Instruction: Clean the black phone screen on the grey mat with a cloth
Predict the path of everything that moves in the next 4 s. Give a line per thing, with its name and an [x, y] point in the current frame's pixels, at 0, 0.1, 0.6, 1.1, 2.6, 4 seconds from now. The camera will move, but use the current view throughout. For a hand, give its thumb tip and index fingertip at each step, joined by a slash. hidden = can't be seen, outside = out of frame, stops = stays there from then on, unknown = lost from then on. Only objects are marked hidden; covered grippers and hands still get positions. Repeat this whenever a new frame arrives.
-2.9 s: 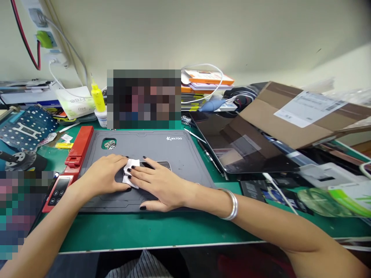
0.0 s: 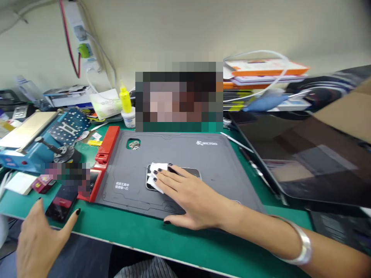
white cleaning cloth: [158, 175] [158, 177] [156, 177] [156, 177] [154, 170] [166, 172]
smartphone with lit red and black display: [65, 198] [65, 198] [58, 202] [65, 179] [75, 159] [75, 159]
left hand: [75, 212]/[43, 195] [73, 211]/[42, 200] [63, 209]/[41, 200] [69, 189]/[47, 176] [148, 190]/[151, 158] [152, 186]/[155, 160]
right hand: [162, 221]/[153, 184] [162, 220]/[153, 185] [162, 221]/[152, 186] [161, 220]/[151, 185] [162, 215]/[153, 178] [167, 219]/[161, 180]

